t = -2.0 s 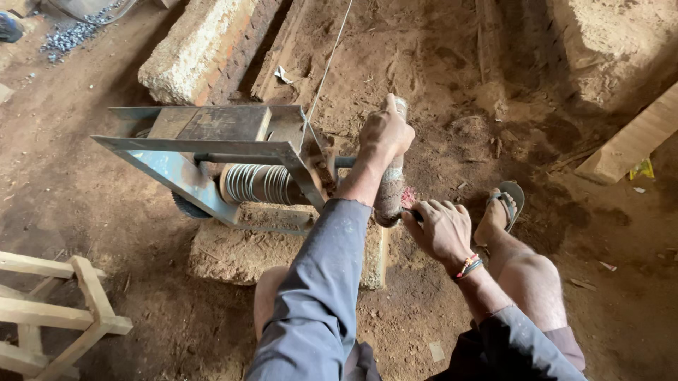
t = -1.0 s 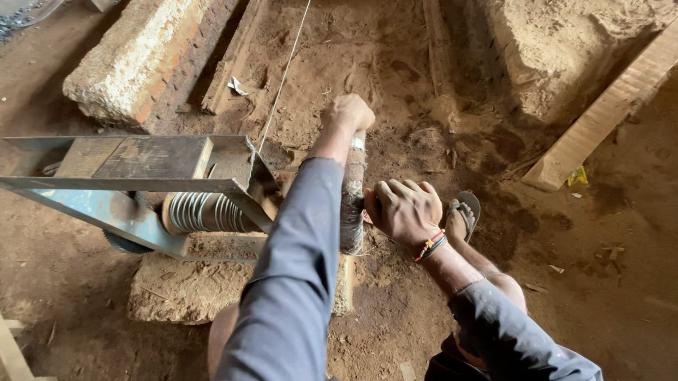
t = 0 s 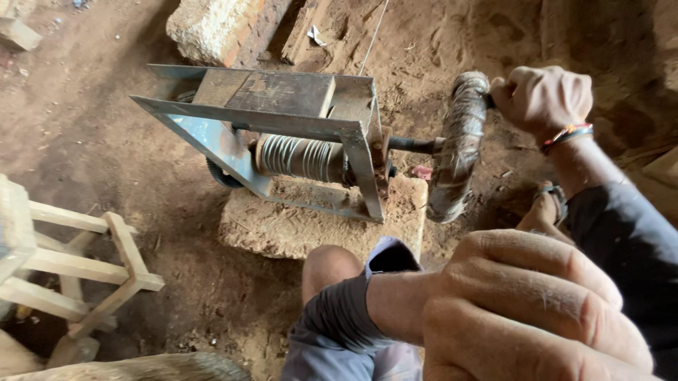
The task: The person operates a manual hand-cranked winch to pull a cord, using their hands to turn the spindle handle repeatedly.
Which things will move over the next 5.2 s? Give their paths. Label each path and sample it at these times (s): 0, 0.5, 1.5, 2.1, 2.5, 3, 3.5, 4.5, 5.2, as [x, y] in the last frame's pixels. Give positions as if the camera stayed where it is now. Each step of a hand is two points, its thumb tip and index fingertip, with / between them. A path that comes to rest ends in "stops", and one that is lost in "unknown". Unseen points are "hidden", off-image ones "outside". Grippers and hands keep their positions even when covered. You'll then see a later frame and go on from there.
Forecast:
cloth-wrapped winch crank wheel with handle: [459, 146] [475, 143] [471, 132] [466, 133] [464, 141] [451, 146] [449, 146] [455, 138] [450, 137]
left hand: [476, 241]/[457, 260] [501, 247]/[497, 241] [509, 200]/[483, 154] [487, 177]/[459, 137] [484, 144]/[463, 96] [486, 116]/[454, 79] [467, 107]/[440, 88] [465, 136]/[442, 102] [480, 147]/[454, 101]
right hand: [498, 81]/[521, 104] [514, 59]/[535, 81] [494, 66]/[518, 83] [490, 88]/[508, 97] [472, 116]/[487, 124] [467, 129]/[482, 154] [461, 148]/[473, 166] [460, 173]/[472, 189] [458, 179]/[469, 203]

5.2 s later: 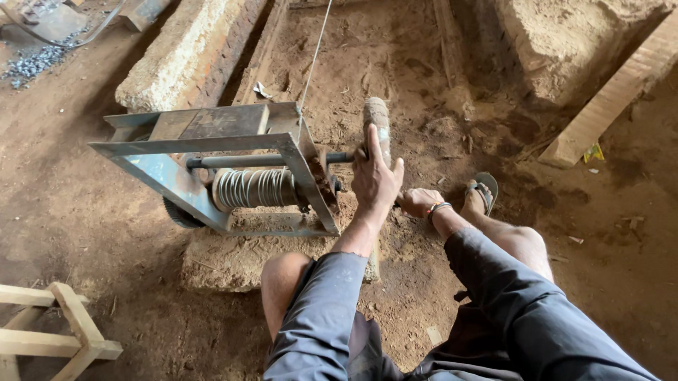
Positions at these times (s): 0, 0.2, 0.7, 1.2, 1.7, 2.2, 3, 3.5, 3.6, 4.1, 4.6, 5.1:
left hand: [398, 160]/[368, 126] [384, 155]/[367, 118] [376, 131]/[363, 98] [375, 122]/[361, 98] [381, 124]/[376, 127] [386, 121]/[380, 124] [374, 132]/[366, 115] [376, 206]/[358, 164] [379, 208]/[360, 166] [388, 207]/[366, 170] [406, 176]/[373, 138] [395, 156]/[368, 115]
right hand: [393, 192]/[407, 212] [392, 194]/[408, 213] [391, 200]/[404, 210] [398, 199]/[409, 197] [394, 189]/[405, 179] [393, 170]/[408, 158] [389, 110]/[411, 120] [386, 105]/[410, 113] [385, 107]/[410, 113] [388, 118]/[408, 115] [393, 135]/[408, 130] [389, 148]/[405, 145]

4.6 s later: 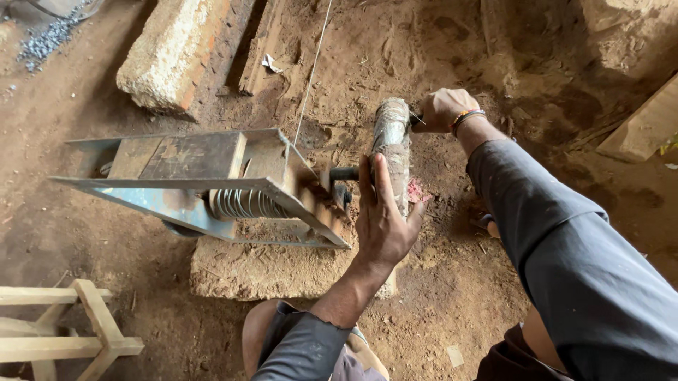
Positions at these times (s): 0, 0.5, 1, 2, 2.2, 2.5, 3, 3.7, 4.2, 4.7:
left hand: [420, 199]/[375, 158] [408, 168]/[372, 119] [391, 143]/[372, 96] [383, 109]/[379, 102] [381, 116]/[373, 98] [380, 139]/[361, 113] [388, 171]/[370, 143] [385, 158]/[365, 114] [384, 150]/[368, 101] [382, 138]/[370, 92]
right hand: [411, 129]/[432, 120] [407, 142]/[427, 137] [405, 158]/[412, 151] [402, 189]/[407, 179] [402, 190]/[407, 183] [402, 197]/[407, 187] [404, 206]/[406, 194] [403, 221]/[407, 215] [400, 229]/[410, 224] [396, 236]/[410, 228]

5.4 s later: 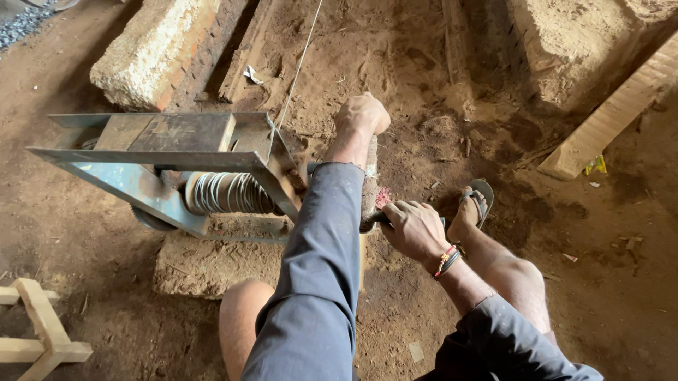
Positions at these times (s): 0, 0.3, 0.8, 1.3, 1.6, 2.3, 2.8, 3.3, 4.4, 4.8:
cloth-wrapped winch crank wheel with handle: [369, 167] [371, 166] [373, 166] [362, 164] [359, 167] [366, 167] [369, 167] [366, 171] [361, 170] [358, 178]
left hand: [367, 119]/[361, 122] [375, 124]/[362, 119] [379, 124]/[370, 122] [374, 88]/[374, 97] [363, 160]/[348, 129] [365, 221]/[348, 210] [373, 235]/[361, 219] [371, 229]/[339, 186] [381, 184]/[347, 145] [369, 156]/[342, 113]
right hand: [381, 221]/[387, 215] [379, 216]/[388, 206] [378, 196]/[390, 185] [373, 163]/[389, 165] [374, 146]/[389, 149] [385, 117]/[399, 124] [388, 108]/[400, 116] [379, 120]/[392, 120] [371, 148]/[387, 142] [372, 170]/[382, 164]

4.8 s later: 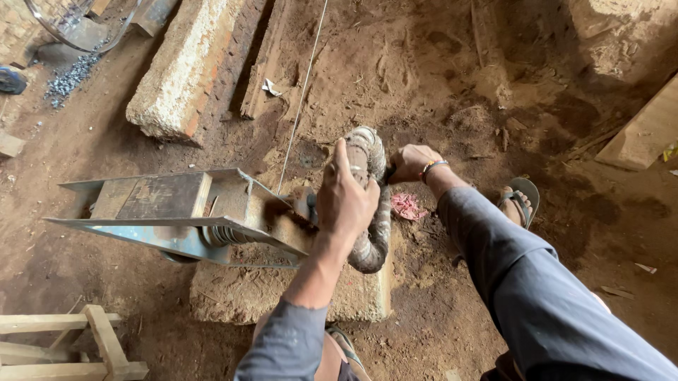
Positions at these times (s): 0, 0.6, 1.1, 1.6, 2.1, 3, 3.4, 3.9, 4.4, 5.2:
cloth-wrapped winch crank wheel with handle: [366, 199] [362, 194] [362, 188] [361, 188] [363, 185] [352, 188] [353, 190] [363, 193] [364, 194] [351, 199]
left hand: [369, 182]/[334, 140] [369, 145]/[357, 140] [356, 163]/[333, 133] [367, 206]/[324, 174] [374, 207]/[334, 175] [353, 174]/[330, 137] [349, 154]/[339, 122] [363, 135]/[358, 130] [364, 115]/[361, 120] [353, 262]/[334, 226]
right hand: [384, 184]/[397, 175] [384, 206]/[403, 207] [390, 212]/[408, 218] [392, 228]/[401, 226] [388, 237]/[402, 233] [378, 251]/[391, 248] [375, 248]/[382, 245] [368, 239]/[378, 225] [364, 198]/[385, 197] [371, 145]/[391, 153]

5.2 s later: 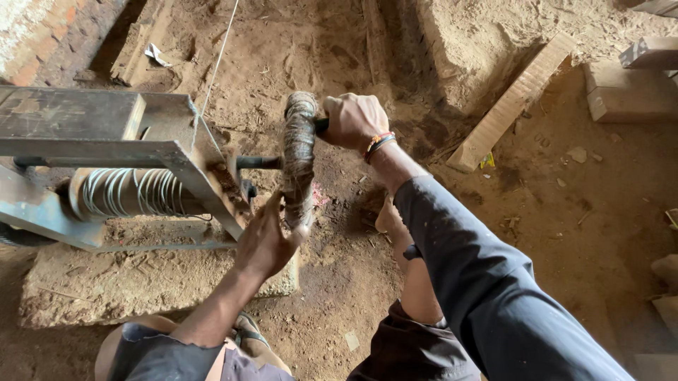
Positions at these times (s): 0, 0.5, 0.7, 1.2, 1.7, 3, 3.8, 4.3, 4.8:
cloth-wrapped winch crank wheel with handle: [299, 162] [301, 163] [304, 165] [306, 163] [306, 162] [296, 169] [281, 155] [287, 159] [285, 159]
left hand: [298, 226]/[279, 189] [313, 226]/[291, 203] [314, 227]/[291, 199] [315, 218]/[286, 182] [336, 199]/[297, 160] [313, 96]/[281, 79] [240, 364]/[237, 363] [304, 188]/[263, 154] [290, 143]/[270, 99]
right hand: [321, 112]/[339, 122] [315, 112]/[334, 108] [316, 111]/[334, 107] [317, 119]/[331, 113] [320, 135]/[326, 127] [313, 181]/[324, 187] [307, 204]/[321, 208] [305, 218]/[317, 217] [305, 224]/[315, 221]

